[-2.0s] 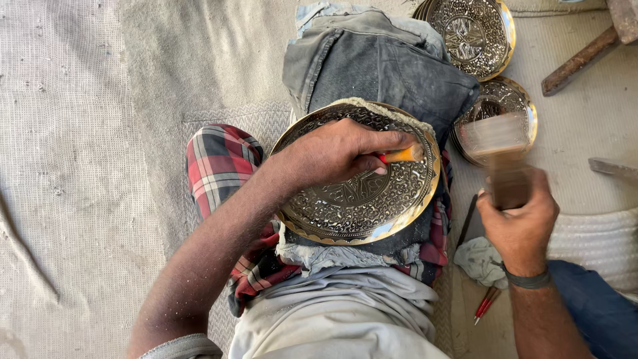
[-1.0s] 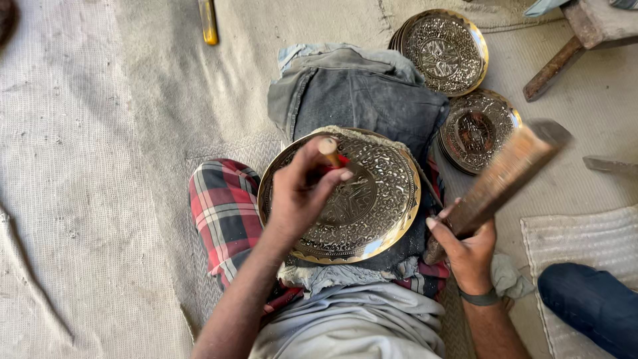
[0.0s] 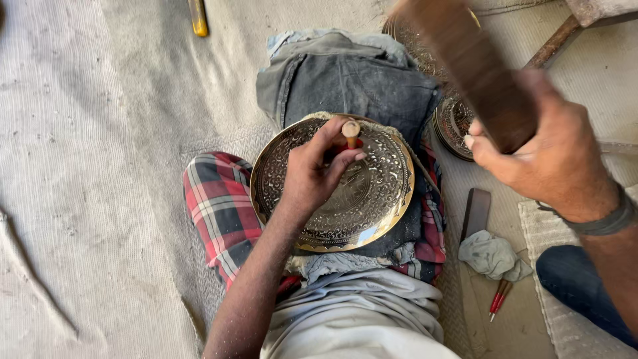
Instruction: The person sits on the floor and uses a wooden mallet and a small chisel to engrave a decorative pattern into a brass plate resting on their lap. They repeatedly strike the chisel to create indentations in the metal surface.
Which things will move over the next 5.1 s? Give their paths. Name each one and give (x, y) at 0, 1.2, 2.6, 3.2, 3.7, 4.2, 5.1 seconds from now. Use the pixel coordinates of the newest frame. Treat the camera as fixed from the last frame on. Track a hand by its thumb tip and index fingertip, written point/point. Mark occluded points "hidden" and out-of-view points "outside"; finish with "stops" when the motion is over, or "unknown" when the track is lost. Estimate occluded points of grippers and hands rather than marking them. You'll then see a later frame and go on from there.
wooden mallet: (477, 75) (410, 105) (415, 115) (437, 93) (556, 99) (444, 124) (451, 121)
left hand: (357, 157)/(346, 119) (357, 155)/(351, 117) (357, 155)/(350, 133) (354, 153)/(346, 112) (351, 160)/(346, 120) (354, 159)/(350, 119) (356, 164)/(354, 121)
right hand: (463, 140)/(480, 86) (472, 140)/(463, 89) (493, 142)/(478, 96) (490, 138)/(487, 76) (500, 121)/(547, 56) (508, 169)/(493, 112) (492, 164)/(492, 104)

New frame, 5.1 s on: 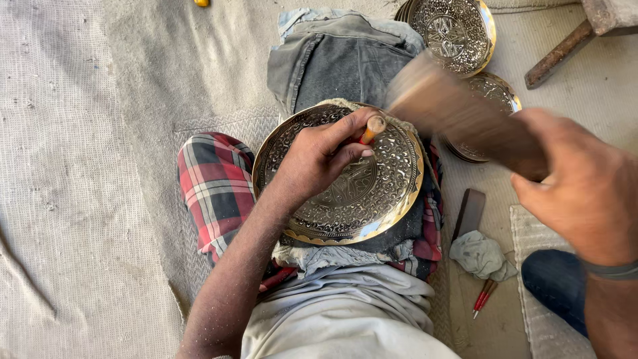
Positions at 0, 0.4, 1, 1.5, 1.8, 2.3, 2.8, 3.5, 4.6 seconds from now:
wooden mallet: (474, 122) (452, 127) (559, 77) (471, 113) (573, 110) (462, 130) (516, 126) (457, 156) (446, 262)
small chisel with orange and red handle: (370, 133) (368, 136) (375, 133) (375, 133) (371, 135) (371, 138) (372, 141) (369, 143) (346, 112)
left hand: (370, 156)/(374, 111) (370, 155)/(376, 114) (371, 156)/(377, 114) (370, 156)/(379, 114) (366, 158)/(372, 116) (369, 159)/(379, 115) (369, 163)/(380, 119) (366, 165)/(379, 122) (343, 132)/(339, 105)
right hand: (508, 169)/(521, 108) (507, 174)/(510, 118) (480, 150)/(495, 132) (491, 158)/(511, 108) (495, 153)/(530, 94) (503, 179)/(511, 127) (490, 174)/(518, 145) (482, 185)/(497, 139) (437, 237)/(440, 228)

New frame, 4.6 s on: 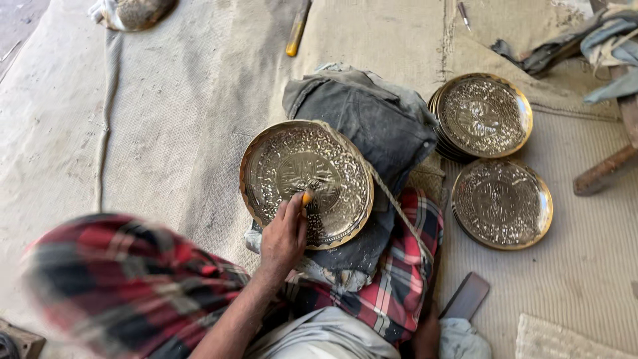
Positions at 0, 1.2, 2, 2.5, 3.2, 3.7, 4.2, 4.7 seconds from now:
wooden mallet: (424, 329) (427, 269) (373, 195) (428, 267) (376, 270) (419, 237) (429, 235) (405, 298)
small chisel with orange and red handle: (306, 198) (323, 251) (213, 200) (266, 218) (306, 227) (304, 223) (304, 225) (306, 233)
engraved brass plate: (307, 184) (307, 184) (299, 237) (318, 235) (308, 251) stops
left hand: (303, 216)/(299, 194) (316, 270)/(315, 250) (232, 205)/(223, 187) (277, 238)/(270, 215) (310, 238)/(306, 215) (307, 237)/(303, 213) (307, 240)/(304, 218) (309, 244)/(310, 219)
right hand: (417, 301)/(423, 291) (414, 269)/(425, 256) (359, 241)/(388, 210) (373, 287)/(393, 280) (386, 290)/(400, 263) (388, 279)/(412, 250) (400, 282)/(421, 253) (399, 298)/(415, 267)

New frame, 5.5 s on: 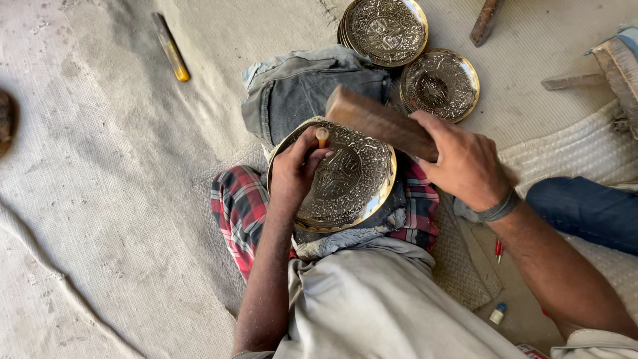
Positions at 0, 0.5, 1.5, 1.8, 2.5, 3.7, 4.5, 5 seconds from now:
wooden mallet: (397, 130) (394, 96) (400, 126) (398, 101) (393, 124) (364, 123) (377, 105) (384, 124)
small chisel with orange and red handle: (322, 139) (322, 136) (322, 138) (320, 137) (323, 139) (312, 136) (308, 137) (311, 143)
left hand: (328, 151)/(318, 126) (327, 148)/(319, 124) (327, 150)/(321, 124) (327, 150)/(321, 126) (322, 151)/(320, 123) (319, 151)/(308, 121) (318, 152)/(305, 128) (319, 153)/(309, 130)
right hand: (420, 155)/(417, 111) (412, 137)/(407, 93) (418, 140)/(413, 107) (416, 147)/(414, 108) (419, 161)/(416, 116) (397, 155)/(395, 110) (410, 149)/(397, 103) (411, 138)/(405, 97)

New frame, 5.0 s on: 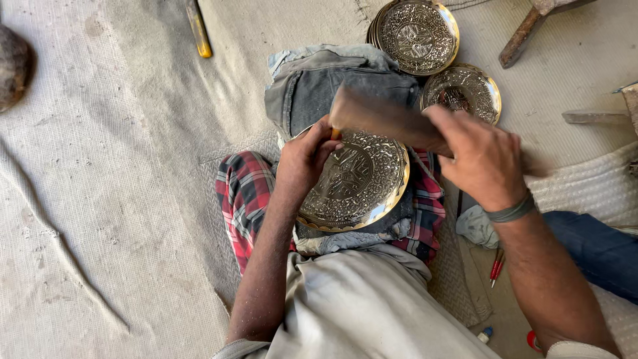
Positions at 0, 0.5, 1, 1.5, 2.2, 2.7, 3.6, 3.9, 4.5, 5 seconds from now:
wooden mallet: (414, 126) (405, 115) (406, 124) (415, 127) (412, 140) (417, 107) (429, 109) (430, 147) (405, 114) (416, 129)
right hand: (438, 144)/(442, 102) (434, 155)/(437, 108) (440, 151)/(439, 112) (438, 150)/(445, 106) (434, 173)/(445, 131) (436, 155)/(444, 110) (442, 167)/(446, 114) (439, 171)/(443, 118) (442, 154)/(452, 115) (440, 159)/(436, 107)

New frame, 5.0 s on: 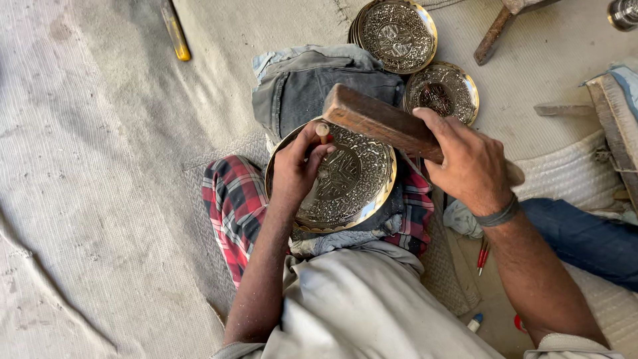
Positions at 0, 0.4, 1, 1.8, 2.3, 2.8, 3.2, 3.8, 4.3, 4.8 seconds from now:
wooden mallet: (404, 130) (399, 105) (395, 111) (416, 144) (394, 105) (396, 125) (440, 128) (440, 131) (402, 131) (392, 129)
small chisel with orange and red handle: (324, 134) (324, 134) (323, 133) (321, 144) (301, 142) (300, 147) (302, 155) (305, 153) (303, 146) (295, 149)
left hand: (329, 148)/(320, 124) (330, 148)/(320, 121) (329, 148)/(321, 123) (326, 152)/(320, 125) (315, 149)/(294, 135) (316, 150)/(298, 136) (314, 150)/(304, 141) (316, 152)/(305, 140) (316, 150)/(308, 142) (309, 152)/(295, 138)
right hand: (428, 157)/(422, 108) (426, 150)/(419, 104) (429, 152)/(423, 108) (431, 160)/(417, 115) (422, 152)/(425, 97) (404, 134)/(392, 91) (422, 126)/(395, 94) (428, 135)/(401, 98) (414, 140)/(396, 104) (393, 131)/(384, 99)

